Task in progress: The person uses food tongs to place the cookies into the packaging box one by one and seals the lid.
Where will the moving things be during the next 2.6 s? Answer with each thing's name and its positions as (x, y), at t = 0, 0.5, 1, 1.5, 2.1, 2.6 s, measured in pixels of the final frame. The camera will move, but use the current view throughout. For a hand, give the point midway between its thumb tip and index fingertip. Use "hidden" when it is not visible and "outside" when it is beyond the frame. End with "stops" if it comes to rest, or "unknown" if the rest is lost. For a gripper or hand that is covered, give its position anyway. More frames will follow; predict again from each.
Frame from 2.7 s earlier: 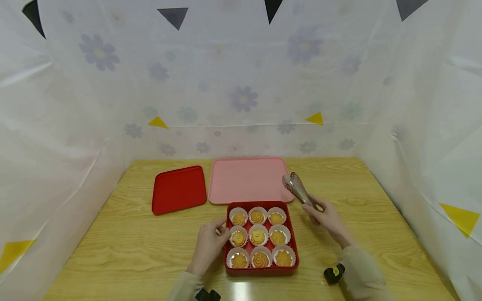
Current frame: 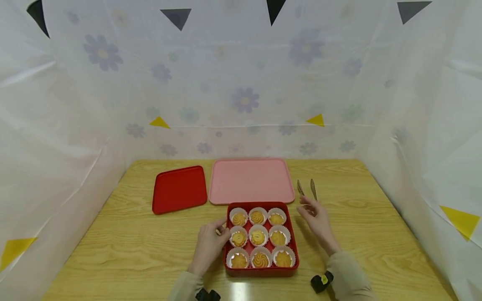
left hand: (230, 225) (217, 212) (161, 191) (158, 198) (152, 197) unknown

